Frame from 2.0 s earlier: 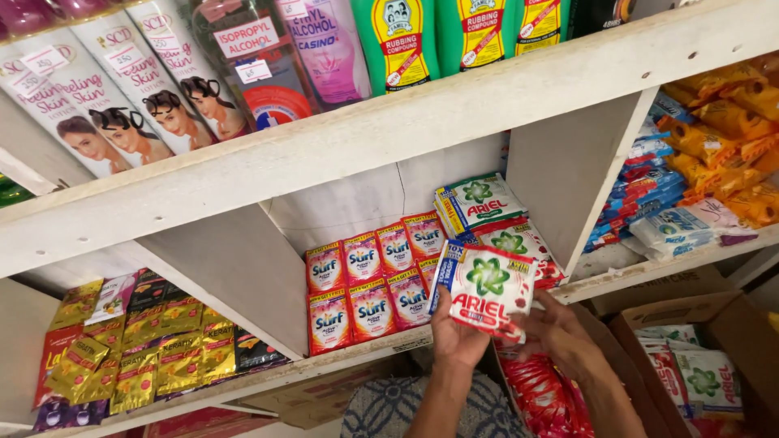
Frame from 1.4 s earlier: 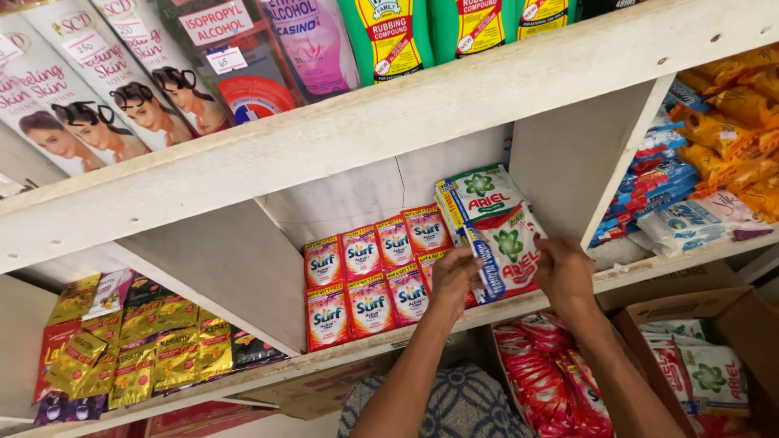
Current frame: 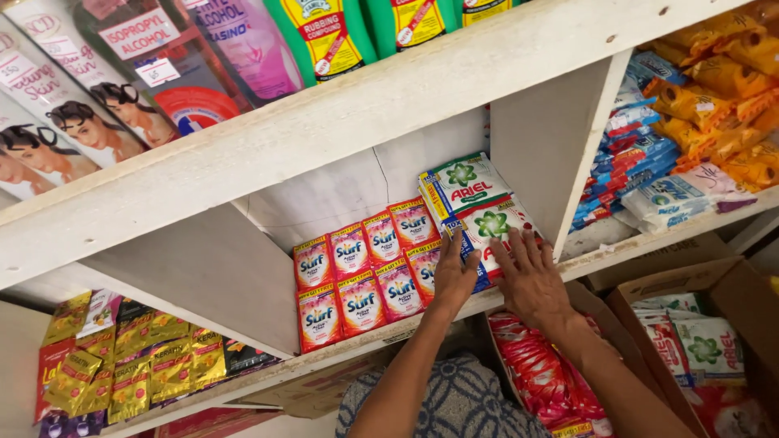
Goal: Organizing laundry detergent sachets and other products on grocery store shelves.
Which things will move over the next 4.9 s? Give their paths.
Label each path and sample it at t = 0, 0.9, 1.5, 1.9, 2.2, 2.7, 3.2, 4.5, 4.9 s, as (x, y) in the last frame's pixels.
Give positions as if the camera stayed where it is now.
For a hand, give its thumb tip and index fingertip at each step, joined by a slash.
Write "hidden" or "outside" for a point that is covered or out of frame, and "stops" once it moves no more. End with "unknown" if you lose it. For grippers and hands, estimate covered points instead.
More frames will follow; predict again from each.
left hand: (479, 252)/(457, 228) (587, 319)/(587, 280) (595, 394)/(576, 364) (614, 390)/(594, 370) (622, 386)/(606, 370) (629, 384)/(617, 373) (625, 382)/(616, 371) (598, 350)/(602, 350) (584, 341)/(606, 347)
right hand: (499, 279)/(496, 239) (595, 398)/(598, 372) (670, 390)/(670, 381) (650, 380)/(641, 382) (653, 371)/(641, 380) (653, 370)/(643, 374) (655, 366)/(646, 369) (657, 379)/(653, 358) (718, 373)/(705, 365)

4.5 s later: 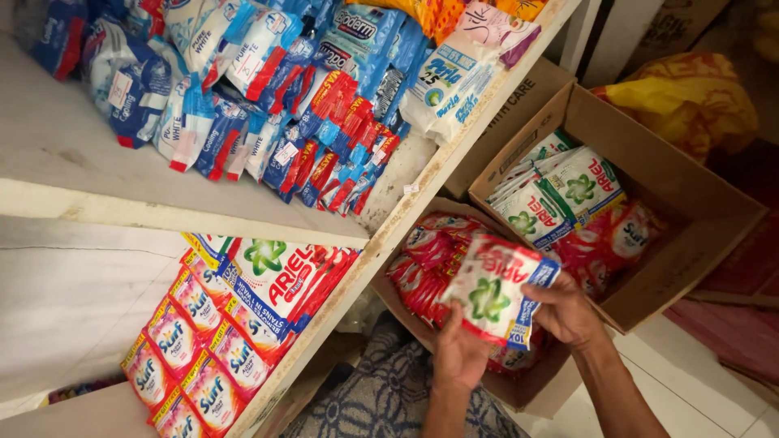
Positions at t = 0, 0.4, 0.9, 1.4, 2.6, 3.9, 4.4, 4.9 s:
red and white Ariel detergent sachet: (499, 292) (487, 301) (489, 302) (489, 300) (427, 336) outside outside outside
green and white Ariel detergent sachet with yellow strip: (584, 185) (584, 185) (584, 185) (584, 178) (548, 303) outside outside outside
left hand: (451, 306)/(470, 283) (439, 299)/(469, 281) (447, 311)/(466, 283) (458, 310)/(467, 282) (394, 342)/(425, 316) outside outside outside
right hand: (527, 286)/(518, 261) (584, 232)/(572, 228) (590, 211)/(584, 211) (589, 205)/(584, 203) (589, 313)/(572, 291) outside outside outside

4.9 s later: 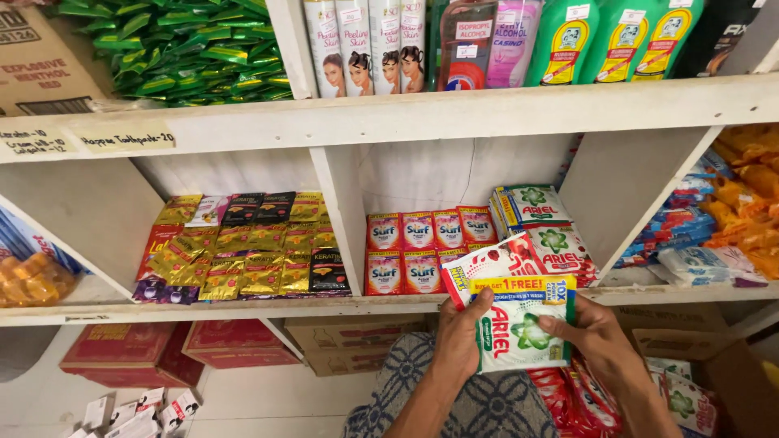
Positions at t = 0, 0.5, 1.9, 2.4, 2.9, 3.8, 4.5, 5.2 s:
red and white Ariel detergent sachet: (491, 266) (484, 290) (498, 306) (492, 311) (475, 327) (463, 338) (458, 342) (463, 345)
green and white Ariel detergent sachet with yellow strip: (523, 324) (616, 281) (533, 346) (526, 357) (523, 291) (500, 307) (498, 311) (503, 318)
left hand: (486, 291)/(490, 283) (446, 277)/(470, 264) (448, 296)/(453, 290) (444, 292)/(453, 287) (439, 319)/(464, 311) (468, 319)/(467, 309) (464, 307)/(465, 300) (471, 305)/(471, 298)
right hand: (542, 323)/(537, 304) (630, 277)/(636, 258) (529, 301)/(526, 300) (526, 315)/(520, 313) (516, 308)/(509, 317) (510, 298)/(509, 286) (502, 286)/(506, 287) (497, 282)/(496, 279)

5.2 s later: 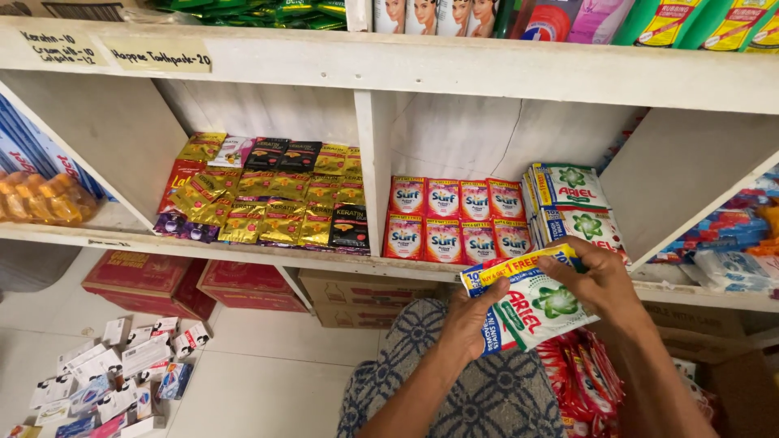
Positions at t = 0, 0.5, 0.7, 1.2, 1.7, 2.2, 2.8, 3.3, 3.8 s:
red and white Ariel detergent sachet: (491, 322) (489, 318) (480, 322) (454, 279) (481, 333) (484, 338) (502, 328) (502, 329) (508, 324)
green and white Ariel detergent sachet with yellow strip: (536, 301) (534, 302) (521, 292) (516, 302) (539, 318) (523, 314) (558, 281) (591, 226) (587, 230)
left hand: (505, 283)/(504, 276) (498, 276)/(504, 270) (479, 267)/(493, 267) (455, 279)/(476, 276) (487, 307)/(494, 301) (491, 313)/(492, 305) (493, 300)/(502, 294) (491, 303)/(499, 304) (497, 295)/(507, 300)
right hand: (540, 263)/(537, 259) (544, 277)/(546, 264) (568, 297)/(568, 291) (547, 318)/(539, 313) (562, 308)/(554, 304) (541, 331)/(543, 313) (573, 298)/(572, 277) (609, 241)/(606, 228) (599, 251)/(596, 249)

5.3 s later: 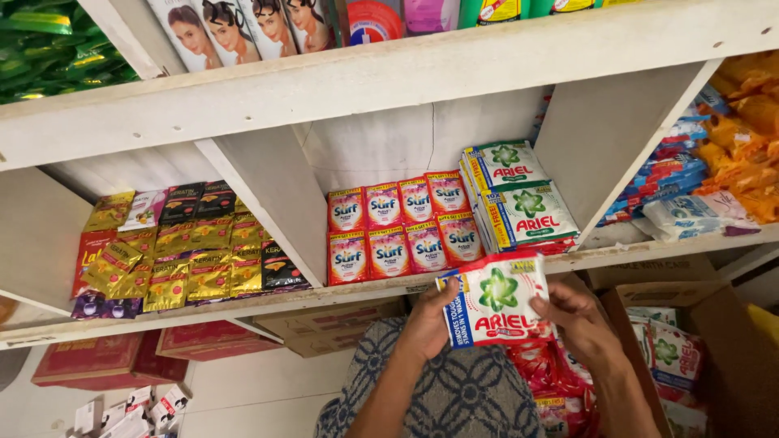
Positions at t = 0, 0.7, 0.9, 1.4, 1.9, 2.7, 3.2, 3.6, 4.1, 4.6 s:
red and white Ariel detergent sachet: (497, 301) (500, 274) (497, 253) (514, 192) (506, 167) (498, 162) stops
left hand: (452, 281)/(474, 279) (473, 294)/(472, 271) (474, 271)/(470, 249) (490, 220)/(475, 177) (482, 193)/(487, 167) (475, 189)/(470, 172) (481, 189)/(472, 178) (492, 191)/(499, 170) (487, 189)/(487, 169) (515, 227)/(511, 206)
right hand: (535, 302)/(527, 295) (536, 281)/(530, 262) (538, 268)/(546, 235) (552, 211)/(545, 200) (543, 191)/(534, 176) (528, 187)/(526, 169) (528, 191)/(525, 174) (529, 198)/(524, 180) (523, 224)/(519, 204) (528, 247)/(529, 225)

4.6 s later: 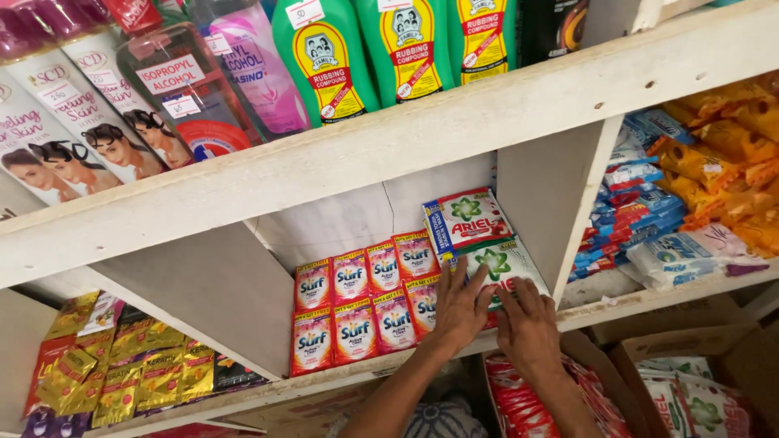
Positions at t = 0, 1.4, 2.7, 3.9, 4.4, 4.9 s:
left hand: (491, 290)/(485, 266) outside outside outside (608, 436)/(618, 436) outside
right hand: (505, 313)/(502, 289) outside outside outside outside outside

